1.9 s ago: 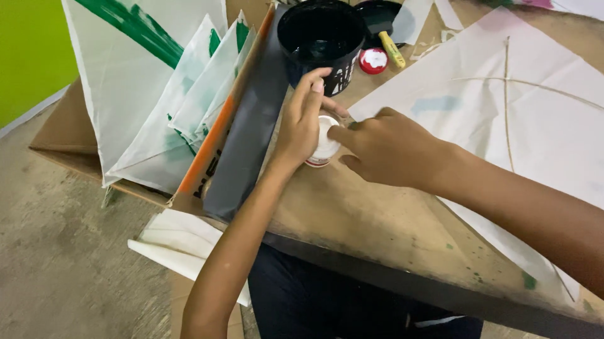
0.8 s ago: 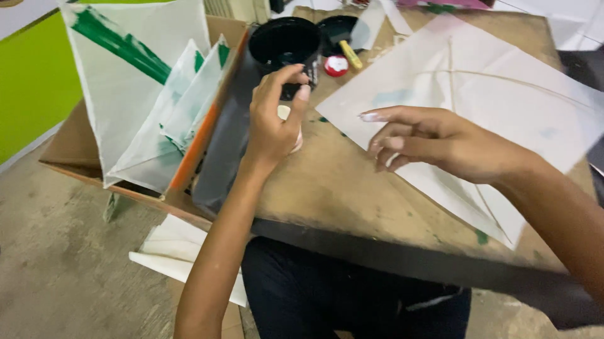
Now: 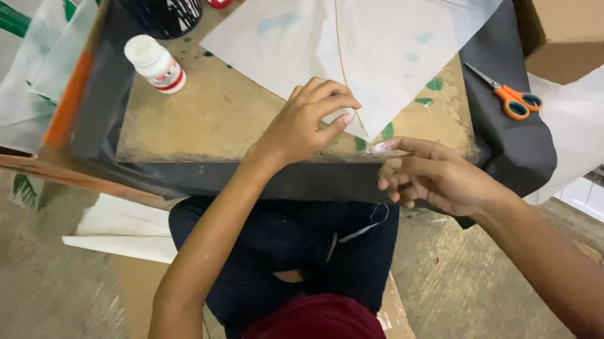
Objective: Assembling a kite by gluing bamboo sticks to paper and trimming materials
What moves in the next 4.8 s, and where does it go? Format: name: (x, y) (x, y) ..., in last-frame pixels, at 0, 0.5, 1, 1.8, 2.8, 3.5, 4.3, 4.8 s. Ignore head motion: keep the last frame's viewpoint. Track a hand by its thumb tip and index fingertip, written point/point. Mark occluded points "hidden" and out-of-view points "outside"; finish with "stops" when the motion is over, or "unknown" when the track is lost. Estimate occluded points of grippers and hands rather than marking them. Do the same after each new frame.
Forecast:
bamboo cross kite frame: (337, 24) (336, 28) (336, 28) (337, 23) (338, 31) (338, 60) (339, 59) (340, 46)
left hand: (351, 117)/(358, 110) (350, 118)/(363, 117) (342, 139)/(365, 130) (342, 134)/(366, 125) (347, 135)/(369, 131) (338, 143)/(365, 137) (331, 141)/(364, 135) (350, 126)/(358, 116)
right hand: (391, 166)/(377, 158) (389, 155)/(364, 145) (406, 151)/(377, 141) (411, 164)/(387, 144) (396, 166)/(375, 148) (382, 177)/(362, 147) (405, 190)/(377, 158) (433, 143)/(448, 100)

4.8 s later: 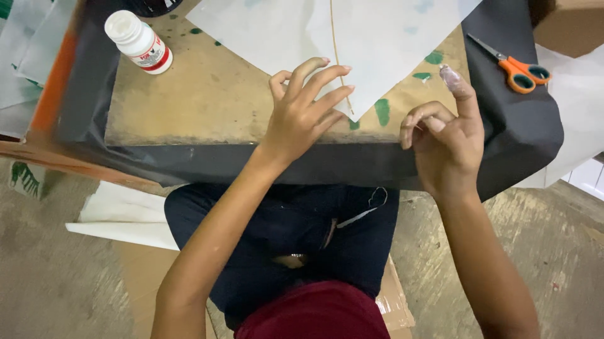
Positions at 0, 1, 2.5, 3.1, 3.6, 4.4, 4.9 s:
white diamond kite paper: (335, 30) (335, 30) (335, 30) outside outside (316, 12) (316, 12)
bamboo cross kite frame: (332, 19) (328, 6) outside outside outside outside outside
left hand: (342, 105)/(349, 93) (361, 121)/(347, 111) (320, 56)/(334, 56) (370, 53)/(360, 22) (336, 87)/(338, 45) (412, 4)/outside outside
right hand: (428, 119)/(446, 73) (404, 72)/(422, 28) (416, 54)/(424, 13) (399, 27)/outside (411, 23)/outside outside outside

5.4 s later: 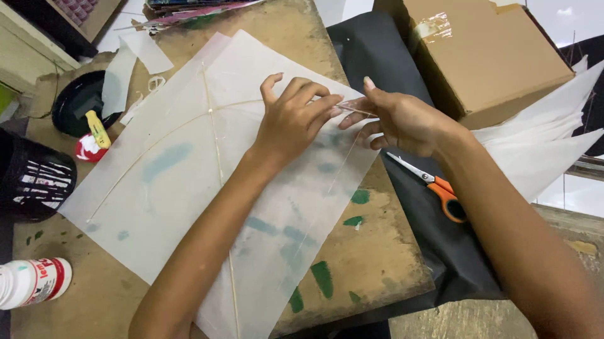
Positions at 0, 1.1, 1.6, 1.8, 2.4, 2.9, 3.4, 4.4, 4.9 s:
bamboo cross kite frame: (211, 112) (204, 114) (204, 118) (203, 116) (200, 117) (198, 116) (194, 114) (200, 117) (201, 119)
left hand: (338, 111)/(339, 102) (326, 100)/(325, 106) (309, 94)/(320, 106) (305, 96)/(318, 109) (318, 97)/(320, 102) stops
right hand: (366, 79)/(339, 114) (373, 79)/(350, 111) (393, 69)/(366, 110) (391, 69)/(367, 103) (385, 73)/(361, 113) (378, 79)/(351, 110) (356, 91)/(343, 109) (378, 69)/(362, 104) (394, 67)/(364, 109)

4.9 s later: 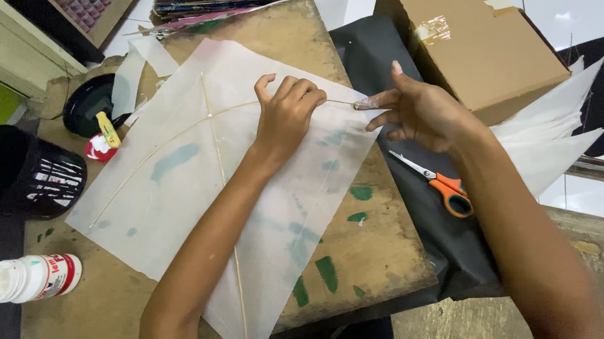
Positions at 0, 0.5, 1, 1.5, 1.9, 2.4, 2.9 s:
right hand: (396, 66)/(368, 108) (381, 65)/(362, 106) (367, 72)/(355, 109) (385, 63)/(363, 101) (384, 66)/(355, 105) (388, 64)/(344, 103) (405, 53)/(368, 71)

